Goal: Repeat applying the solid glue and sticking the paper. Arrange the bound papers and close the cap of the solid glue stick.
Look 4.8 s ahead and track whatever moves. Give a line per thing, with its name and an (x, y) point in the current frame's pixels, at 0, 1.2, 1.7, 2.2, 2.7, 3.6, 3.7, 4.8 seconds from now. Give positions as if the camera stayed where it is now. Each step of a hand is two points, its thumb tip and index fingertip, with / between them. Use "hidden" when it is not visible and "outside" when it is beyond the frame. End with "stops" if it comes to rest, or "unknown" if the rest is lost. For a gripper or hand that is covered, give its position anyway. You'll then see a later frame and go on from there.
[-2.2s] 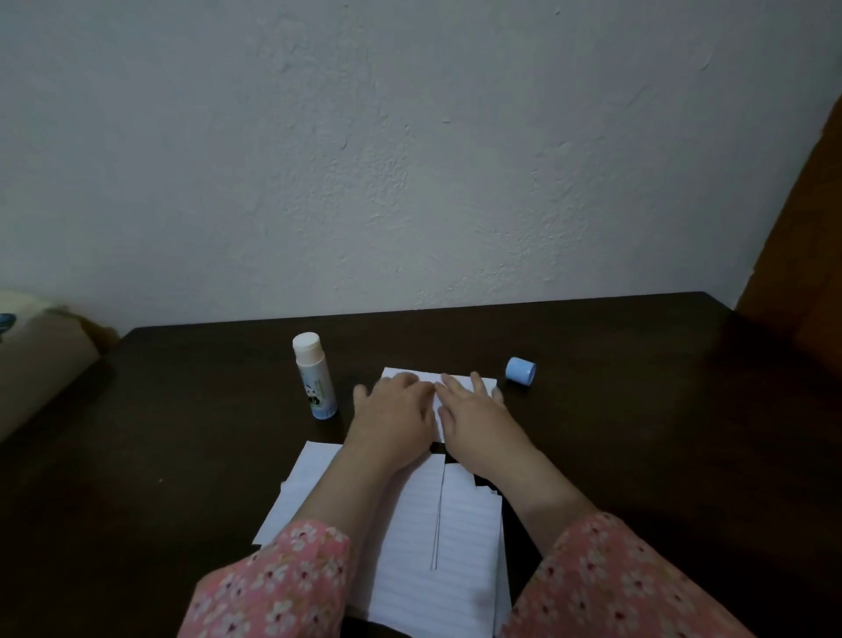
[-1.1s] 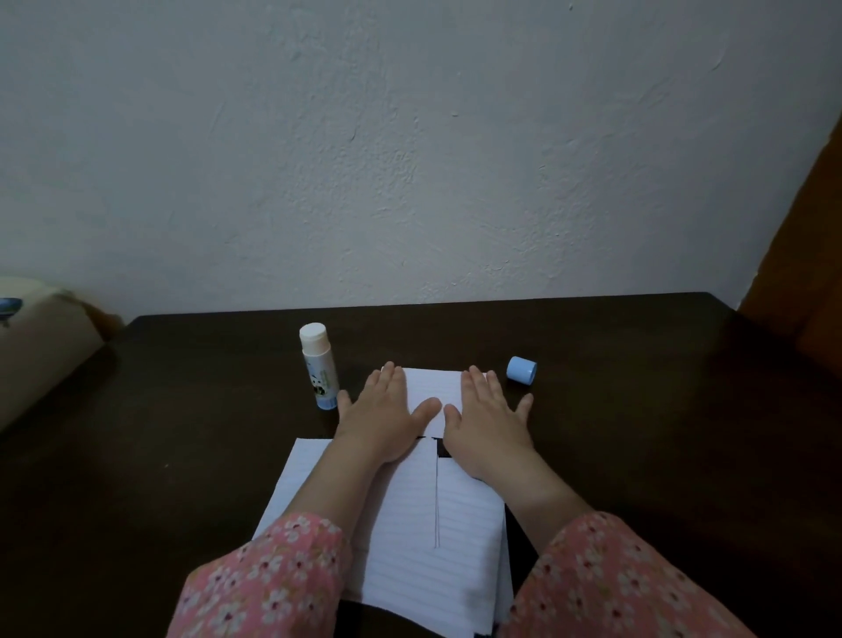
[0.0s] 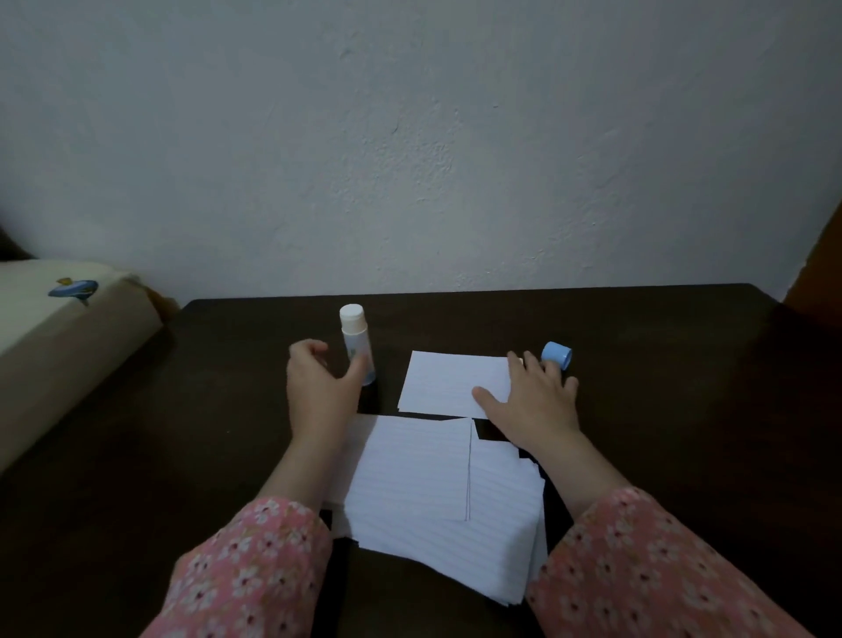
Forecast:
stack of lined papers: (432, 497) (432, 497) (444, 473) (440, 458) (433, 458) (444, 473) (445, 474) (460, 405)
glued lined paper sheet: (455, 385) (408, 452) hidden hidden hidden hidden hidden hidden
left hand: (360, 356)/(328, 343) (376, 447)/(341, 384) (442, 451)/(410, 401) (438, 461)/(375, 428) (423, 470)/(368, 419) (440, 485)/(373, 439) (444, 486)/(376, 440) (462, 408)/(424, 368)
right hand: (476, 381)/(511, 345) (457, 451)/(470, 364) (468, 513)/(475, 400) (487, 480)/(510, 393) (491, 500)/(525, 409) (490, 501)/(515, 416) (490, 501)/(514, 417) (531, 384)/(527, 371)

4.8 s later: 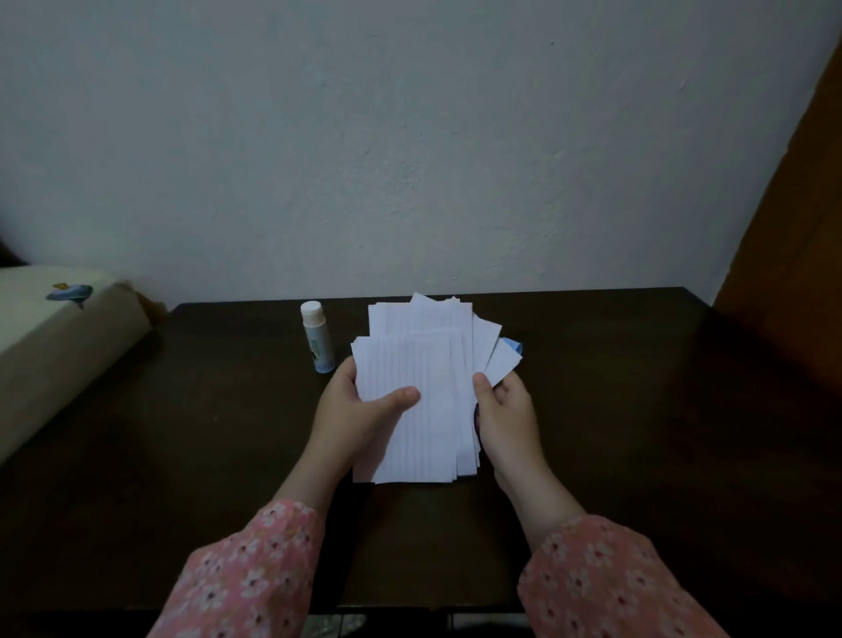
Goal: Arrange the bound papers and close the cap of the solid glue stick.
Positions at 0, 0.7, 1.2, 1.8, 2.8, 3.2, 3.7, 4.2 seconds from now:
white and blue glue stick: (318, 337) (318, 337) (318, 337) (318, 337) (368, 332) (454, 372) (459, 375) (449, 366)
stack of lined papers: (424, 392) (431, 385) (425, 378) (440, 368) (440, 375) (431, 356) stops
left hand: (418, 390)/(387, 357) (418, 377)/(391, 346) (404, 388)/(400, 370) (337, 357)/(291, 336) (378, 352)/(366, 329) (441, 404)/(444, 378) (444, 413)/(442, 406) (433, 401)/(434, 400)
right hand: (477, 369)/(474, 359) (456, 361)/(462, 346) (449, 376)/(452, 369) (465, 361)/(471, 354) (453, 341)/(469, 323) (443, 363)/(460, 362) (459, 354)/(476, 354) (449, 347)/(465, 351)

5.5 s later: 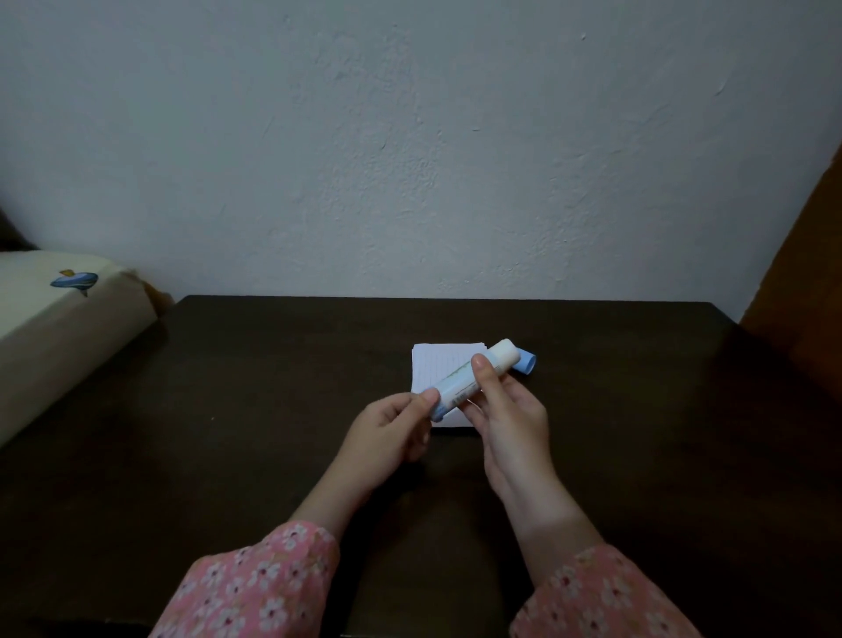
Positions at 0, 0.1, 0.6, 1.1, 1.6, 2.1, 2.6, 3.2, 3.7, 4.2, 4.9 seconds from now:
left hand: (438, 388)/(437, 426) (426, 379)/(440, 428) (436, 385)/(436, 418) (440, 393)/(436, 417) (436, 383)/(440, 410) (424, 378)/(435, 428) stops

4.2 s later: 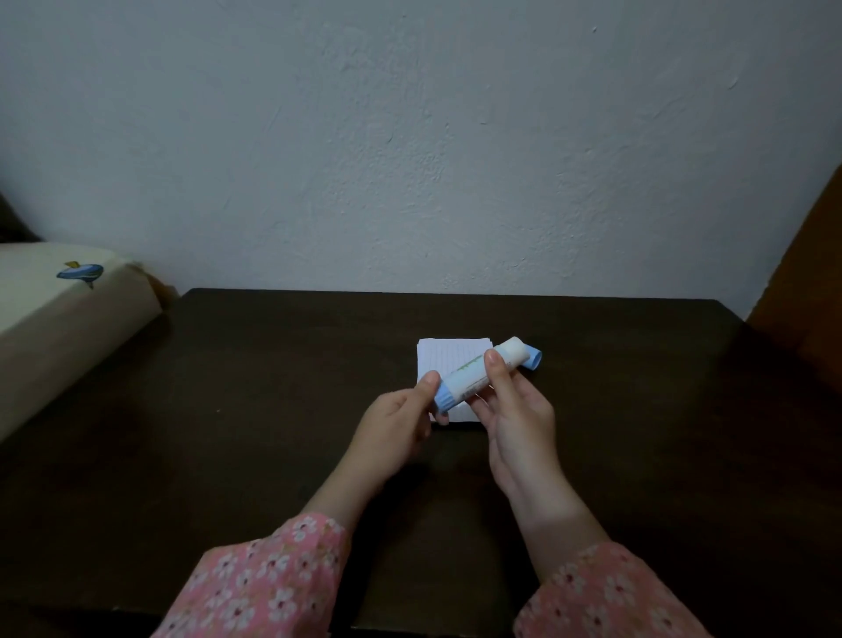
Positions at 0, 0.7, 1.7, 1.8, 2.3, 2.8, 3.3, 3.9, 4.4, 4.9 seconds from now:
white and blue glue stick: (479, 374) (481, 375) (462, 366) (455, 365) (439, 359) (441, 361) (447, 400) (424, 406) (421, 408) (428, 410)
blue glue stick cap: (533, 358) (533, 358) (533, 358) (533, 358) (521, 361) (526, 349) (508, 371) (468, 396) (465, 397) (474, 405)
left hand: (434, 371)/(447, 420) (436, 373)/(451, 423) (440, 375)/(455, 403) (434, 373)/(449, 403) (423, 366)/(437, 387) (423, 370)/(431, 405) (419, 406)/(427, 425) (414, 390)/(407, 426) (407, 389)/(410, 414) (422, 390)/(419, 432)
right hand: (485, 353)/(482, 351) (486, 354)/(483, 352) (471, 345)/(462, 356) (489, 339)/(479, 360) (518, 365)/(530, 338) (515, 348)/(531, 318) (498, 363)/(506, 361) (467, 379)/(461, 413) (468, 377)/(458, 388) (478, 362)/(471, 415)

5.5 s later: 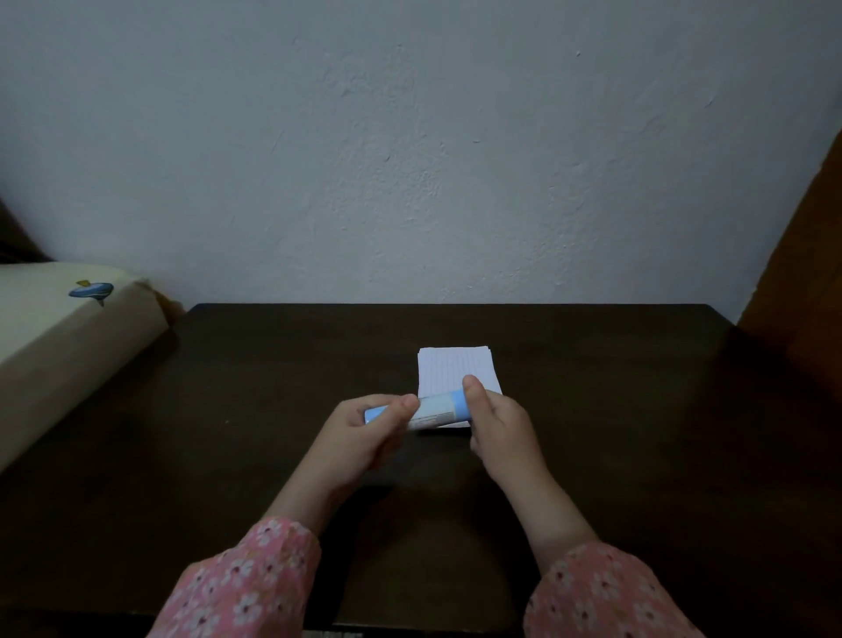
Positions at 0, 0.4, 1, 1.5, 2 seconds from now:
white and blue glue stick: (422, 412) (426, 420) (392, 374) (396, 360) (397, 356)
blue glue stick cap: (462, 405) (467, 413) (401, 347) (392, 328) (394, 326)
left hand: (419, 395)/(417, 430) (426, 420)/(434, 409) (403, 389)/(391, 364) (390, 365)/(389, 341) (394, 364)/(392, 340)
right hand: (465, 376)/(458, 420) (466, 385)/(466, 427) (452, 418)/(465, 380) (453, 414)/(460, 389) (453, 413)/(461, 386)

